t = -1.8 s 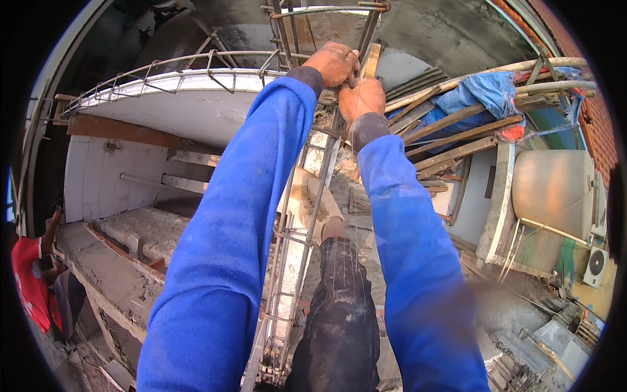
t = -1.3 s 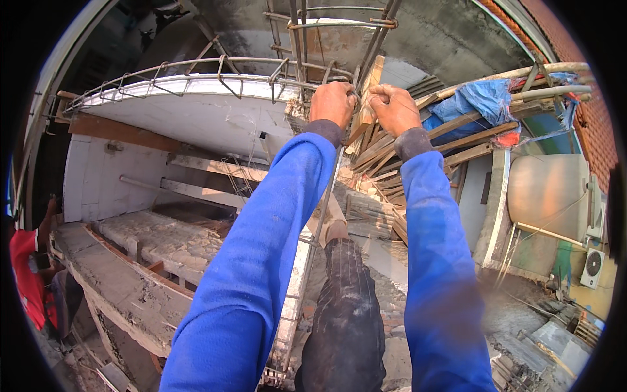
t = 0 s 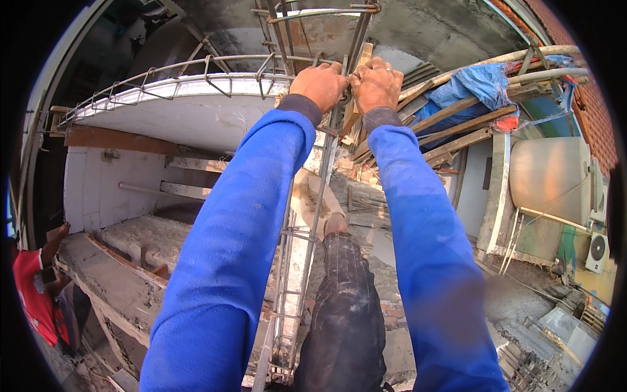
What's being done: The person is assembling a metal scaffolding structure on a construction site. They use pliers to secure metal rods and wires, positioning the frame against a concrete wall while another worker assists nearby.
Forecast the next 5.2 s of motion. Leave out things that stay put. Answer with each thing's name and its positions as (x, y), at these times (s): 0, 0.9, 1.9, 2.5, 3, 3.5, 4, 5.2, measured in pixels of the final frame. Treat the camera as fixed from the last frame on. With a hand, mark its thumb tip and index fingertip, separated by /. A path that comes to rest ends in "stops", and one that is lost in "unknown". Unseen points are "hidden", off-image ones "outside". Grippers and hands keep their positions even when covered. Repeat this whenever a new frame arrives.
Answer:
left hand: (335, 85)/(340, 83) (334, 83)/(328, 85) (341, 85)/(337, 86) (331, 92)/(328, 82) (331, 97)/(330, 80) (335, 90)/(324, 79) (335, 91)/(323, 81) (333, 90)/(331, 83)
right hand: (352, 75)/(359, 72) (350, 74)/(350, 72) (349, 68)/(354, 67) (347, 81)/(354, 78) (353, 75)/(355, 76) (355, 76)/(352, 79) (344, 83)/(348, 82) (347, 81)/(359, 73)

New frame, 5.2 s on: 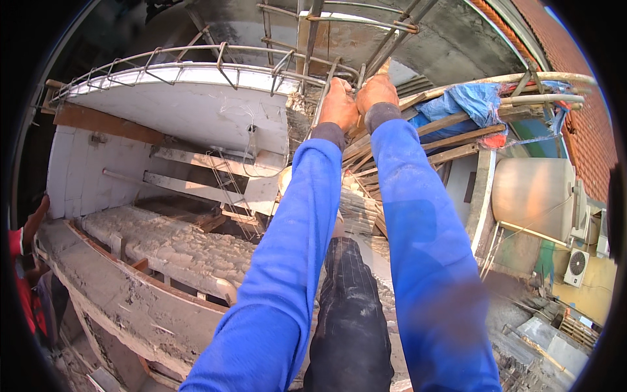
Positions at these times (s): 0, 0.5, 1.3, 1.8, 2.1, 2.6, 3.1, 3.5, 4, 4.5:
left hand: (347, 97)/(345, 89) (347, 97)/(347, 92) (346, 100)/(343, 90) (354, 95)/(344, 80) (353, 97)/(340, 91) (353, 80)/(342, 86) (281, 115)/(282, 121) (286, 172)/(289, 175) (311, 107)/(313, 102) (357, 92)/(338, 77)
right hand: (361, 90)/(374, 83) (372, 90)/(373, 86) (360, 90)/(368, 97) (365, 89)/(365, 86) (377, 98)/(390, 95) (343, 106)/(354, 98) (334, 99)/(336, 106) (336, 79)/(331, 89) (316, 67)/(305, 72) (338, 55)/(329, 55)

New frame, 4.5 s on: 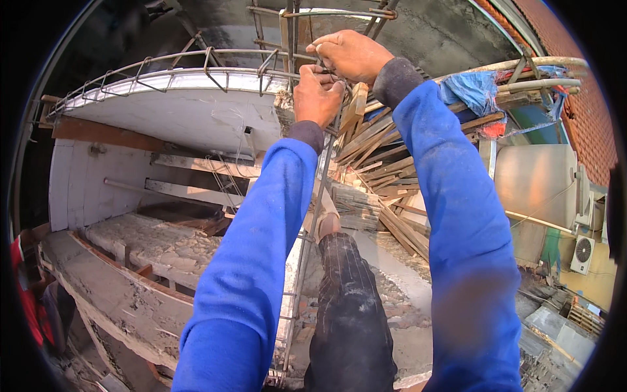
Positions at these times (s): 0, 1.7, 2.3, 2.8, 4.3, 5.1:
metal pliers with red and black handles: hidden (376, 384) (419, 344) (407, 153) (410, 94) (395, 116)
left hand: (343, 85)/(324, 72) (225, 190)/(222, 167) (207, 372)/(201, 355) (286, 278)/(262, 266) (298, 289)/(287, 286) (299, 289)/(287, 288)
right hand: (320, 49)/(313, 51) (371, 387)/(384, 387) (408, 355)/(413, 350) (402, 153)/(387, 137) (409, 87)/(395, 79) (387, 120)/(387, 121)

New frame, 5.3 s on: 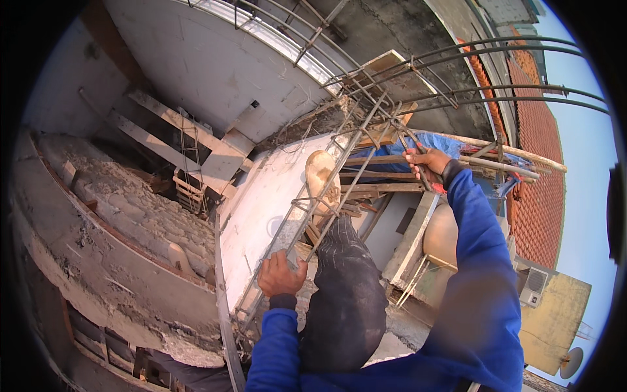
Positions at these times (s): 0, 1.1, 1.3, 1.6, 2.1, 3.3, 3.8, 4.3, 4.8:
metal pliers with red and black handles: (414, 155) (425, 146) (427, 131) (423, 140) (428, 123) (399, 150) (425, 131) (429, 127) (424, 146)
right hand: (408, 157)/(405, 155) (425, 165)/(427, 163) (435, 137)/(435, 125) (424, 154)/(433, 159) (435, 126)/(440, 113) (386, 164)/(387, 167) (433, 139)/(437, 121) (440, 143)/(442, 121) (425, 140)/(434, 157)

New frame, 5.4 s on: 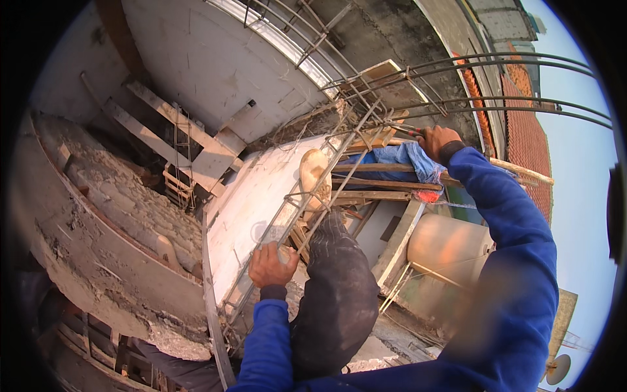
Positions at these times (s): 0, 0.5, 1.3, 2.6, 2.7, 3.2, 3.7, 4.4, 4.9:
metal pliers with red and black handles: (413, 132) (414, 138) (413, 134) (418, 132) (414, 129) (412, 150) (405, 148) (410, 140) (407, 146)
long rebar cage with stirrups: (304, 204) (304, 204) (304, 204) (293, 218) (291, 220) (291, 215) (286, 217) stops
left hand: (289, 249)/(277, 250) (290, 249)/(277, 250) (288, 251)/(274, 241) (285, 263)/(278, 253) (284, 265)/(277, 256) (285, 267)/(278, 258) (284, 271)/(277, 262) (287, 274)/(281, 266) (282, 279)/(277, 270)
right hand: (421, 140)/(428, 136) (424, 148)/(426, 134) (425, 153)/(428, 139) (427, 138)/(430, 122) (424, 138)/(427, 123) (407, 167)/(415, 167) (402, 158)/(408, 161) (416, 147)/(419, 155) (411, 162)/(422, 146)

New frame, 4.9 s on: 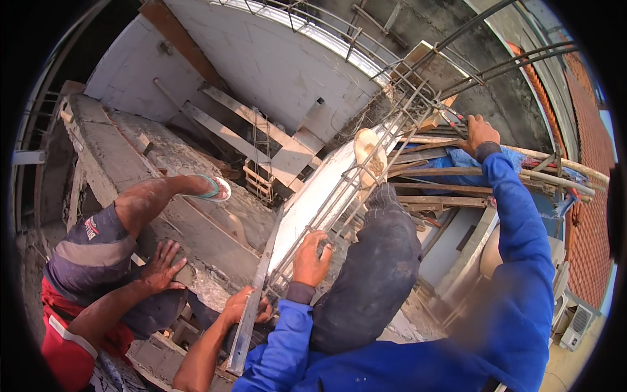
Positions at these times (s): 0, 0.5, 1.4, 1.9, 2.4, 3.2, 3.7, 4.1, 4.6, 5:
metal pliers with red and black handles: (457, 123) (461, 129) (454, 131) (459, 133) (454, 152) (470, 167) (466, 199) (485, 309) (483, 360) (498, 369)
long rebar cage with stirrups: (339, 194) (344, 191) (379, 145) stops
left hand: (327, 247)/(325, 238) (330, 238)/(327, 230) (458, 146)/(462, 140) (464, 146)/(466, 145) (452, 156)/(452, 156) (466, 139)/(458, 133) (491, 167)/(486, 150) (460, 345)/(476, 324) outside/(418, 380) outside/(395, 387)
right hand: (462, 139)/(472, 123) (458, 146)/(462, 146) (462, 149)/(466, 156) (468, 151)/(469, 156) (456, 163)/(454, 172) (464, 202)/(458, 184) (444, 232)/(456, 200) (486, 326)/(495, 296) (439, 367)/(462, 346) (467, 374)/(493, 352)

